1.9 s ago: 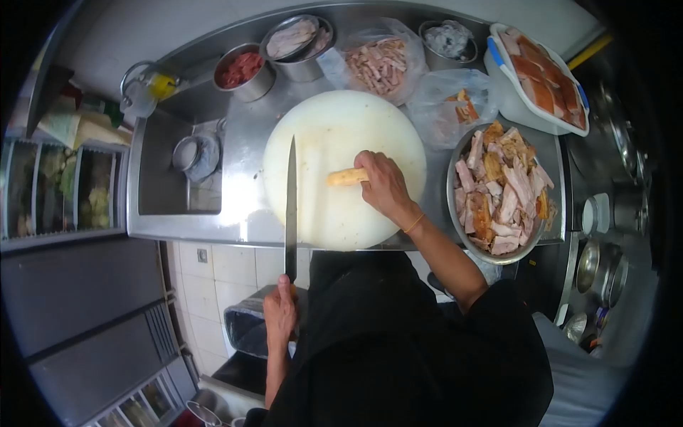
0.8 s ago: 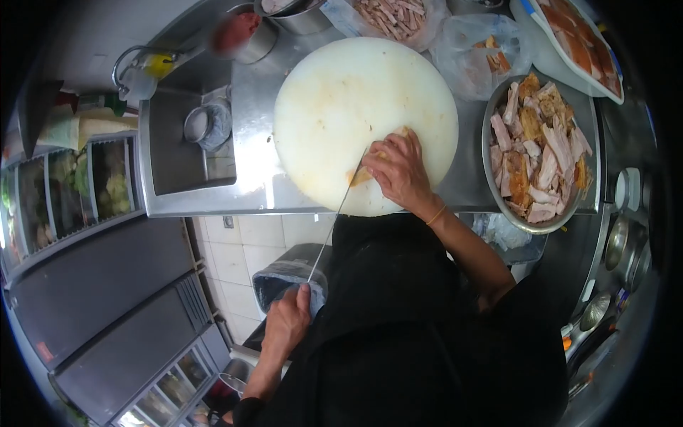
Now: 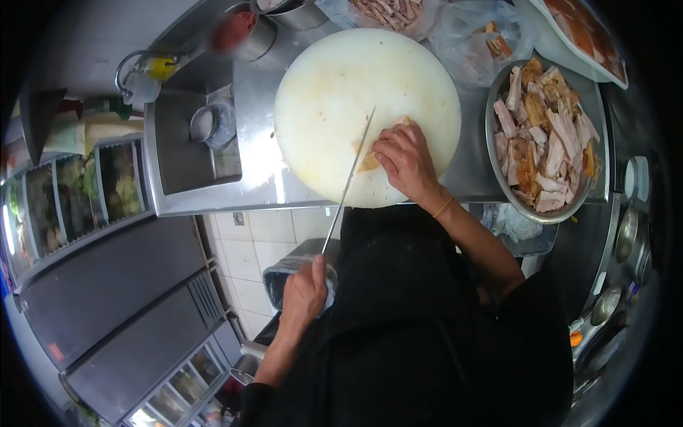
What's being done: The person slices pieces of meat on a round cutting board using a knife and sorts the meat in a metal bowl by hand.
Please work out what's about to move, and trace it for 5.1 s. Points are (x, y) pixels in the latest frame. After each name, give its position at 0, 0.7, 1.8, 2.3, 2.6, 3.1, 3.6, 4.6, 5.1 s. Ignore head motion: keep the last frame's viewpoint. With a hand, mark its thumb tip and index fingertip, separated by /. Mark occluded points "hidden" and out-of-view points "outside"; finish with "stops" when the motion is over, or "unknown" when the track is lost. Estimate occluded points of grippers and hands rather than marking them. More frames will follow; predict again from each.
long knife with yellow handle: (340, 208) (344, 222) (361, 197) (365, 199) (366, 202) (372, 197) (375, 197) (350, 209) (354, 212)
narrow piece of roast pork: (379, 153) (385, 150) (383, 146) (388, 144) (390, 142) (394, 141) (399, 140) (373, 135) (366, 137)
left hand: (319, 255)/(318, 273) (322, 268)/(319, 285) (341, 247)/(337, 265) (345, 249)/(341, 264) (343, 255)/(341, 272) (347, 250)/(343, 270) (350, 249)/(347, 268) (341, 245)/(322, 261) (339, 246)/(322, 258)
right hand: (380, 154)/(377, 149) (390, 151)/(385, 145) (396, 145)/(392, 139) (403, 143)/(398, 134) (404, 140)/(401, 134) (410, 139)/(408, 132) (417, 141)/(413, 133) (406, 133)/(392, 130) (405, 117)/(388, 106)

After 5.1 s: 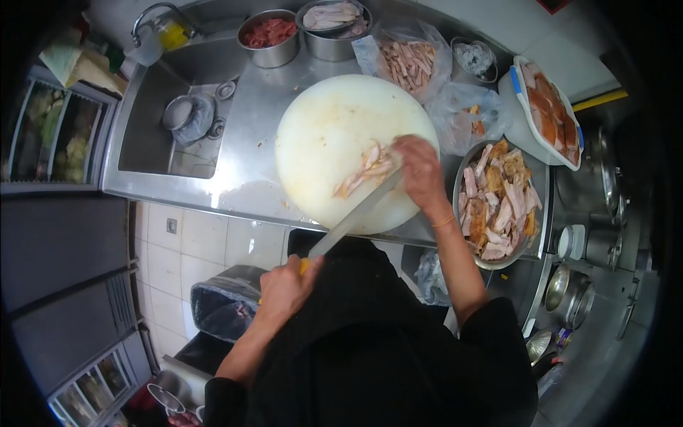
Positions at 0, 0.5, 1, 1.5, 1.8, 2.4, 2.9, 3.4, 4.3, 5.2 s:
long knife with yellow handle: (338, 232) (305, 236) (333, 235) (380, 134) (381, 120) (336, 160) (305, 177) (325, 180) (398, 185) (375, 196)
narrow piece of roast pork: (368, 169) (356, 181) (369, 174) (411, 55) (403, 45) hidden hidden hidden hidden hidden
left hand: (321, 261)/(295, 272) (277, 254)/(275, 290) (307, 246)/(302, 281) (357, 139)/(361, 178) (358, 128)/(368, 167) (316, 181)/(336, 219) (282, 203)/(305, 242) (299, 207)/(309, 242) (374, 197)/(377, 233) (353, 212)/(360, 248)
right hand: (406, 161)/(395, 149) (358, 168)/(362, 151) (361, 172)/(365, 160) (406, 52)/(406, 46) (410, 40)/(409, 38) (397, 99)/(394, 99) (387, 190)/(381, 186) (420, 69)/(419, 64) (514, 203)/(522, 188) (535, 202)/(530, 196)

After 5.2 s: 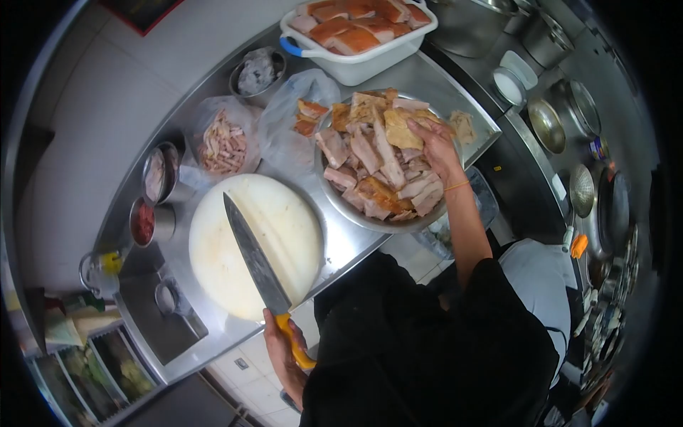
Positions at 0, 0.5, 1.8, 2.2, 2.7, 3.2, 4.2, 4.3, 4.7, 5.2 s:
long knife with yellow handle: (268, 283) (252, 325) (283, 333) (277, 319) (274, 309) (276, 307) (291, 327) (292, 323) (284, 308) (291, 310)
flat golden piece of roast pork: (402, 128) (271, 272) (262, 285) (267, 285) (268, 284) (270, 286) (269, 280) stops
left hand: (261, 310)/(292, 323) (256, 351)/(287, 364) (290, 373)/(300, 386) (285, 363)/(296, 376) (282, 353)/(296, 366) (282, 346)/(296, 358) (299, 368)/(310, 381) (300, 363)/(312, 376) (290, 351)/(303, 365) (300, 351)/(311, 366)
right hand: (408, 121)/(403, 117) (279, 261)/(277, 247) (269, 275)/(260, 271) (269, 274)/(262, 269) (270, 273)/(266, 269) (274, 273)/(269, 268) (277, 274)/(272, 269) (278, 275)/(273, 269) (281, 277)/(277, 272) (281, 279)/(278, 273)

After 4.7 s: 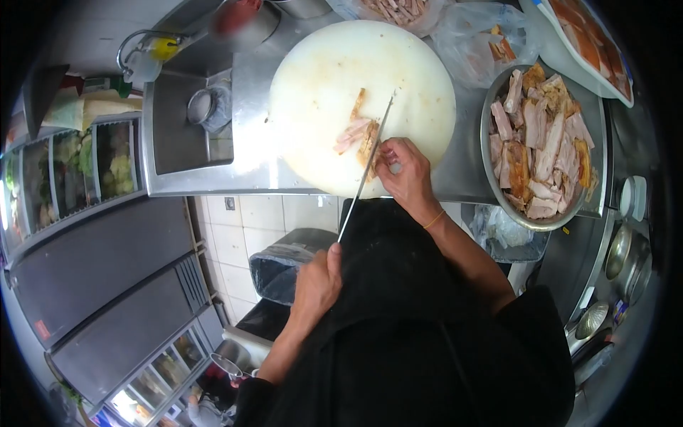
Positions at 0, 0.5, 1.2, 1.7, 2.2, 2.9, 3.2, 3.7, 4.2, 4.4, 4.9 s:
long knife with yellow handle: (359, 192) (360, 199) (351, 222) (359, 204) (369, 191) (307, 199) (301, 199) (281, 190) (294, 193) (283, 195) (284, 176)
flat golden piece of roast pork: (369, 149) (369, 149) (366, 152) (366, 152) (367, 153) (361, 161) stops
bunch of pale pork strips: (352, 133) (352, 133) (352, 133) (352, 133) (352, 133) (352, 133) (347, 140) (323, 126) (312, 124) (309, 125) (311, 115)
left hand: (335, 245)/(330, 265) (342, 250)/(336, 271) (329, 273)/(322, 288) (333, 254)/(328, 271) (344, 238)/(338, 257) (294, 242)/(304, 259) (287, 240)/(298, 260) (266, 230)/(280, 248) (278, 235)/(280, 252) (264, 235)/(262, 253) (267, 211)/(270, 234)
right hand: (382, 158)/(383, 151) (380, 160)/(382, 152) (382, 169)/(383, 160) (387, 169)/(387, 163) (386, 171)/(389, 168) (346, 94)/(342, 87) (352, 132)/(357, 122) (328, 132)/(319, 124) (327, 118)/(327, 117) (326, 116)/(326, 117) (352, 131)/(353, 128)

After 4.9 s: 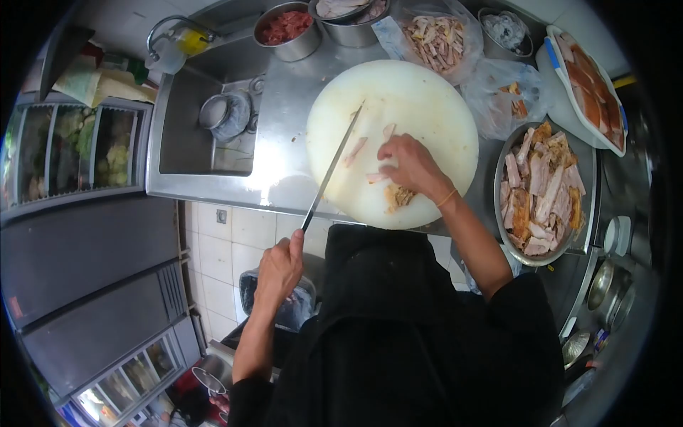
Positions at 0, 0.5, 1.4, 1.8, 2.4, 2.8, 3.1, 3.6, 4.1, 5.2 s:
long knife with yellow handle: (318, 197) (348, 209) (346, 221) (343, 221) (339, 224) (338, 219) (340, 224) (346, 213) (348, 223) (328, 216)
left hand: (299, 230)/(294, 254) (323, 238)/(318, 263) (320, 262)/(320, 284) (321, 258)/(320, 281) (321, 259)/(316, 281) (314, 260)/(308, 278) (316, 262)/(309, 281) (327, 245)/(319, 267) (319, 261)/(312, 280) (309, 261)/(296, 277)
right hand: (387, 165)/(389, 162) (390, 186)/(391, 184) (410, 180)/(401, 173) (414, 176)/(411, 171) (382, 147)/(377, 141) (385, 152)/(383, 149) (387, 152)/(383, 149) (385, 150)/(386, 151) (417, 185)/(411, 174) (394, 147)/(377, 140)

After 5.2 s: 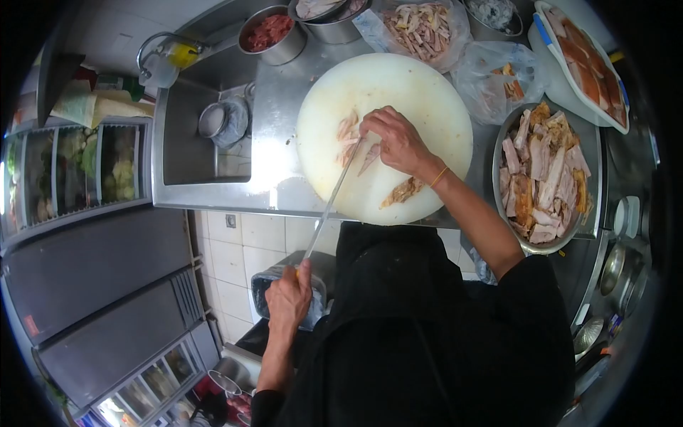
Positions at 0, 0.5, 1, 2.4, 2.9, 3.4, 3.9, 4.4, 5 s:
long knife with yellow handle: (323, 217) (327, 222) (335, 228) (335, 223) (336, 234) (344, 212) (349, 221) (361, 214) (327, 205)
bunch of pale pork strips: (347, 138) (347, 138) (347, 138) (347, 138) (347, 138) (347, 138) (347, 138) (347, 138) (368, 155)
left hand: (306, 262)/(296, 279) (305, 267)/(300, 287) (310, 269)/(307, 289) (312, 264)/(311, 284) (309, 273)/(302, 292) (319, 254)/(315, 273) (320, 263)/(316, 280) (338, 250)/(330, 270) (309, 246)/(301, 264)
right hand: (383, 142)/(365, 136) (383, 150)/(373, 144) (375, 148)/(376, 147) (386, 154)/(380, 148) (390, 159)/(384, 161) (406, 175)/(400, 170) (401, 169)/(396, 168) (399, 169)/(394, 166) (393, 164)/(402, 141)

